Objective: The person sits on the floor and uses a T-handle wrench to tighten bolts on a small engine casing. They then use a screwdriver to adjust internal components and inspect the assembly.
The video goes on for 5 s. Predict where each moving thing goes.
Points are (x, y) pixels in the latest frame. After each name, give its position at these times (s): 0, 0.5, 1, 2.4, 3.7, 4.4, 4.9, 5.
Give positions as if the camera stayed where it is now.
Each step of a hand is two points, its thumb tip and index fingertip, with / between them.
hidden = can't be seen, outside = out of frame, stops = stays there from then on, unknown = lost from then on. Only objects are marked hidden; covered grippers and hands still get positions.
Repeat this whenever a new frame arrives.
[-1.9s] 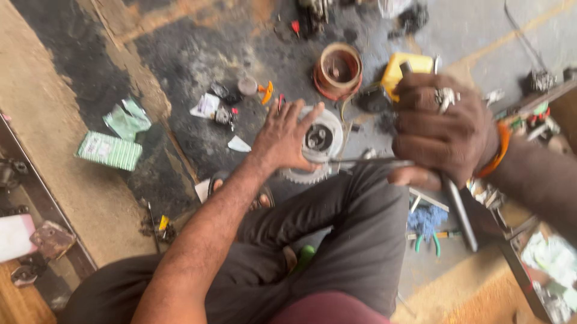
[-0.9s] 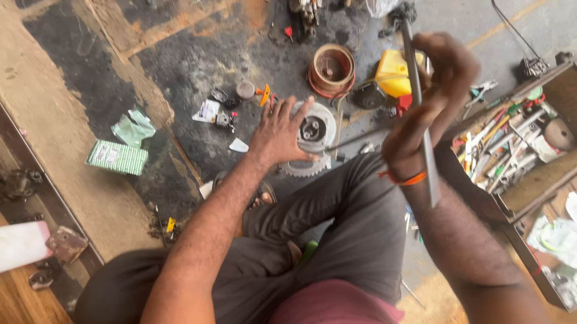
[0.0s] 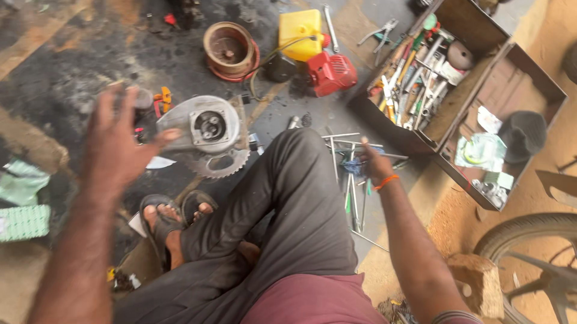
dark teal T-handle socket wrench: (364, 193) (364, 193) (364, 193) (364, 193) (364, 193) (352, 184) (356, 165) (365, 158)
teal T-grip screwdriver: hidden hidden hidden (237, 59) (166, 111) (154, 112) (158, 108) (158, 107)
right hand: (360, 134)/(357, 150) (341, 182)/(333, 180) (333, 132)/(338, 130) (240, 76)/(230, 74) (377, 152)/(380, 149) (347, 193)/(351, 190) (355, 179)/(362, 179) (360, 176)/(363, 178)

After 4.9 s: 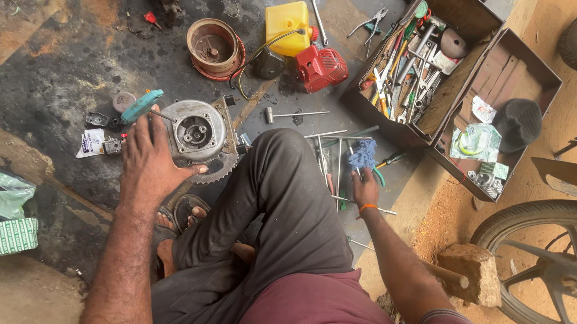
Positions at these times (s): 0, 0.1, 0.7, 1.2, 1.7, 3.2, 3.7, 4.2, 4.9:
silver engine casing: (189, 132) (189, 131) (194, 127) (198, 122) (199, 123) (203, 128) (203, 130) (202, 126) (200, 125)
dark teal T-handle socket wrench: (352, 153) (361, 146) (393, 117) (170, 55) (124, 65) (139, 91) (124, 93) (74, 99) (95, 90)
teal T-grip screwdriver: (144, 107) (145, 106) (165, 95) (177, 88) (177, 90) (190, 97) (191, 102) (190, 81) (184, 75)
left hand: (206, 171)/(153, 109) (206, 171)/(154, 110) (217, 164)/(161, 101) (219, 159)/(167, 100) (221, 158)/(167, 99) (223, 160)/(170, 101) (226, 160)/(168, 100) (226, 158)/(168, 98) (226, 156)/(166, 96)
right hand: (352, 168)/(358, 168) (357, 164)/(360, 166) (423, 86)/(398, 94) outside/(192, 3) outside/(114, 4) (109, 68)/(155, 67) (105, 24)/(158, 60) (91, 41)/outside (123, 32)/outside

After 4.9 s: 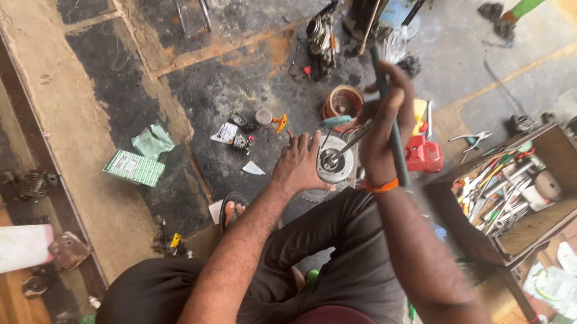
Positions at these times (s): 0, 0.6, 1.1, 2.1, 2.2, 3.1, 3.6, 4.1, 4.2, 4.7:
silver engine casing: (329, 160) (330, 160) (330, 161) (326, 162) (325, 163) (326, 165) (330, 164) (331, 173) stops
dark teal T-handle socket wrench: (377, 122) (388, 115) (387, 115) (376, 113) (377, 120) (378, 120) (377, 129) (380, 134) (378, 137) (378, 142)
teal T-grip screwdriver: (336, 122) (339, 121) (340, 121) (331, 127) (328, 133) (329, 134) (333, 131) (333, 140) stops
left hand: (332, 191)/(315, 130) (333, 191)/(314, 131) (331, 192)/(315, 130) (326, 193)/(312, 134) (326, 193)/(311, 137) (325, 195)/(313, 140) (327, 196)/(319, 140) (328, 205)/(320, 140) stops
right hand: (403, 100)/(381, 68) (450, 82)/(375, 83) (445, 63)/(380, 95) (359, 107)/(352, 71) (355, 130)/(357, 90) (375, 163)/(357, 103) (345, 132)/(364, 114) (360, 124)/(368, 117) (361, 124)/(375, 121) (359, 117)/(380, 124)

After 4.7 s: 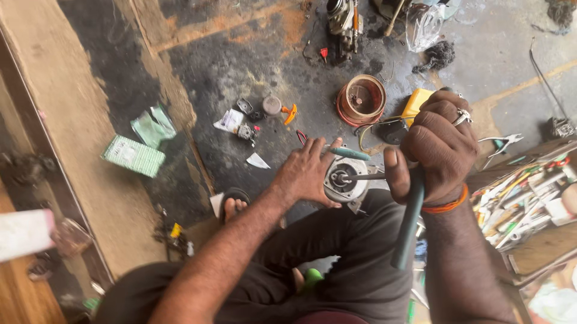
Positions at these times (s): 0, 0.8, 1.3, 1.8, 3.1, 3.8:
silver engine casing: (341, 180) (340, 170) (344, 167) (343, 168) (344, 168) (337, 172)
dark teal T-handle socket wrench: (406, 176) (403, 139) (410, 136) (391, 133) (453, 237) hidden
teal T-grip screwdriver: (348, 154) (354, 140) (352, 139) (348, 139) (353, 144) (353, 144)
left hand: (336, 212)/(334, 141) (339, 199)/(325, 131) (334, 192)/(328, 130) (327, 186)/(324, 136) (341, 194)/(319, 133) (301, 144)/(263, 123)
right hand: (386, 145)/(409, 151) (475, 111)/(378, 89) (474, 108)/(443, 102) (427, 86)/(425, 88) (503, 203)/(500, 223) (459, 216)/(432, 190)

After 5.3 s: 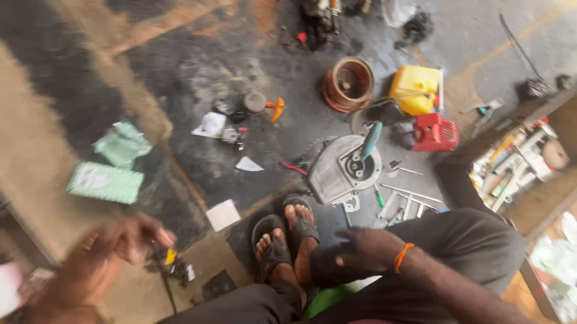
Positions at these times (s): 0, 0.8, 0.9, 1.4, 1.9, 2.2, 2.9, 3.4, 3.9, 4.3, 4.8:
silver engine casing: (345, 168) (345, 168) (345, 168) (345, 168) (345, 168) (345, 168) (358, 166) (343, 152) (332, 181) (350, 157) (351, 160)
teal T-grip screwdriver: (370, 142) (370, 142) (370, 142) (370, 142) (370, 142) (368, 138) (368, 198) (358, 201) stops
left hand: (121, 230)/(153, 250) (297, 159)/(279, 134) (288, 156)/(275, 132) (291, 173)/(293, 155) (274, 168)/(278, 146) (321, 163)/(304, 119) (362, 197)/(360, 126) (352, 179)/(335, 114) (353, 142)/(333, 164) (365, 122)/(326, 138) (357, 130)/(322, 147)
right hand: (342, 262)/(342, 230) (321, 285)/(333, 249) (318, 283)/(328, 246) (326, 251)/(327, 232) (370, 182)/(373, 172) (342, 155)/(348, 138) (365, 202)/(368, 202) (364, 181)/(365, 175) (357, 187)/(353, 165) (366, 164)/(349, 159) (369, 165)/(350, 162)

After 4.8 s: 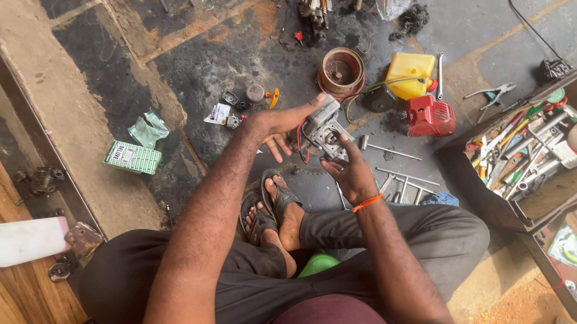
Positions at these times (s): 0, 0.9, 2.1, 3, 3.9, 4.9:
silver engine casing: (325, 131) (303, 127) (306, 132) (308, 140) (297, 126) (291, 116)
left hand: (318, 98)/(305, 125) (289, 93)/(286, 111) (296, 102)/(286, 116) (313, 112)/(310, 119) (291, 90)/(288, 114) (287, 84)/(276, 98)
right hand: (345, 137)/(336, 140) (312, 139)/(312, 153) (321, 129)/(314, 127) (326, 128)/(321, 130) (328, 129)/(322, 128) (324, 131)/(320, 133)

